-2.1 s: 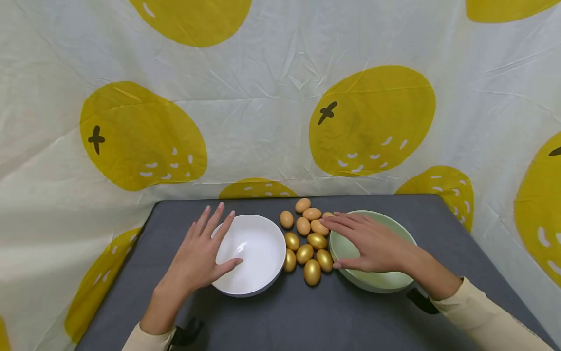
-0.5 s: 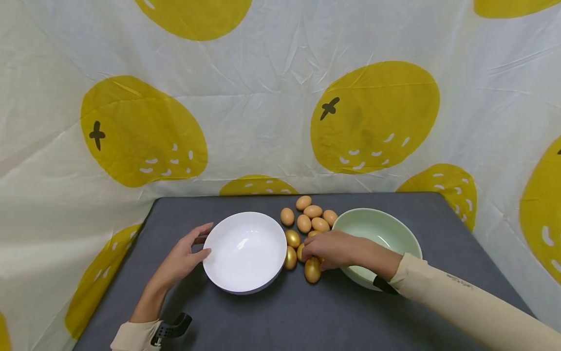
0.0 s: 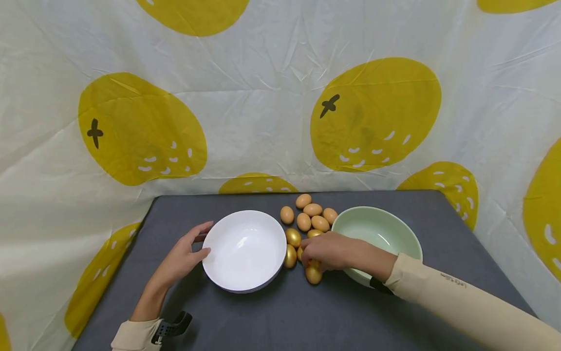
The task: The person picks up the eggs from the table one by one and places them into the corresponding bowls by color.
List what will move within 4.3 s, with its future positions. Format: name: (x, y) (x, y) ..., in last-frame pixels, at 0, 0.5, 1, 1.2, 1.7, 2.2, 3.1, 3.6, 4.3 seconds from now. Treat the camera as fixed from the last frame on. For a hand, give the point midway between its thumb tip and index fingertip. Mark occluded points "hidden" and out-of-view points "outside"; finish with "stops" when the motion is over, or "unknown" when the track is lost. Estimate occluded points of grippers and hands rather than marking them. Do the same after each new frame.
golden egg: (313, 273) (314, 275) (317, 276) (319, 274) (319, 264) (318, 254) (304, 243) (289, 242) (270, 245)
right hand: (322, 273) (323, 277) (327, 276) (327, 276) (328, 267) (324, 257) (311, 247) (297, 246) (275, 249)

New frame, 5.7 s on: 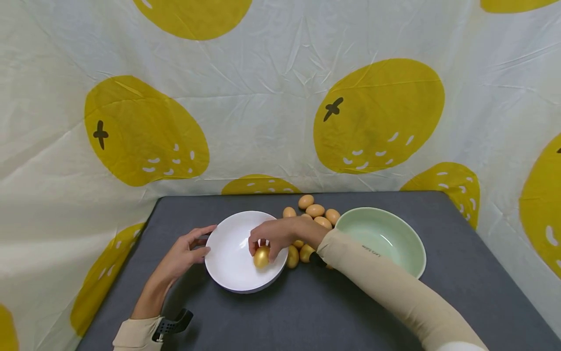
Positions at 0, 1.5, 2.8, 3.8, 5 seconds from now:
golden egg: (307, 253) (307, 253) (307, 253) (309, 260) (311, 272)
right hand: (268, 261) (286, 248) (317, 255) (316, 257) (316, 272)

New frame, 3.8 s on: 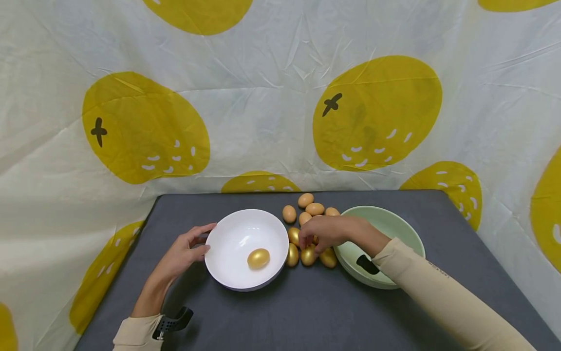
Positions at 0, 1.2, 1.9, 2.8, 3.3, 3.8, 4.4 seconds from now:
golden egg: (309, 255) (311, 267) (310, 266) (310, 259) (309, 256) (309, 254) (307, 249)
right hand: (316, 254) (316, 269) (316, 271) (318, 263) (318, 261) (317, 259) (313, 254)

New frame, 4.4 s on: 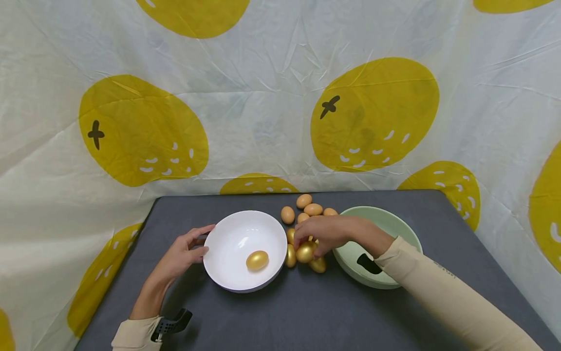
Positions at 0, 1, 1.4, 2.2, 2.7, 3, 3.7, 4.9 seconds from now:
golden egg: (306, 252) (302, 245) (303, 253) (300, 248) (289, 244) (281, 244) (270, 241) (258, 244)
right hand: (312, 257) (307, 251) (310, 259) (305, 253) (294, 249) (286, 248) (274, 246) (264, 248)

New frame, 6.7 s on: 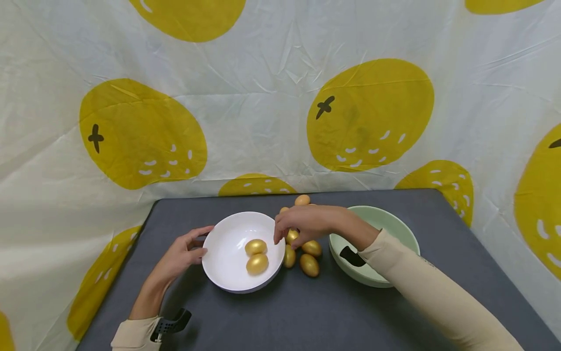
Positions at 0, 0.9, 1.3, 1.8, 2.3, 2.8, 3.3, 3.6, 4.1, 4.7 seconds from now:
golden egg: (309, 265) (309, 265) (309, 266) (309, 271) (309, 273) (308, 275) (307, 270) (305, 263) (303, 256) (296, 247)
right hand: (290, 249) (314, 261) (315, 263) (319, 267) (323, 270) (315, 277) (317, 272) (315, 266) (309, 260) (302, 250)

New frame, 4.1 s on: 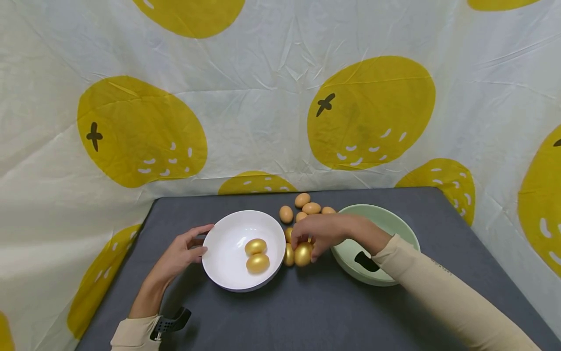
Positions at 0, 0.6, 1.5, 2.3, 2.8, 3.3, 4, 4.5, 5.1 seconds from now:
golden egg: (303, 254) (297, 245) (280, 239) (268, 240) (261, 244) (258, 248) (256, 247) (259, 255) (260, 252)
right hand: (310, 259) (302, 249) (285, 242) (271, 244) (268, 247) (264, 251) (260, 250) (265, 256) (276, 241)

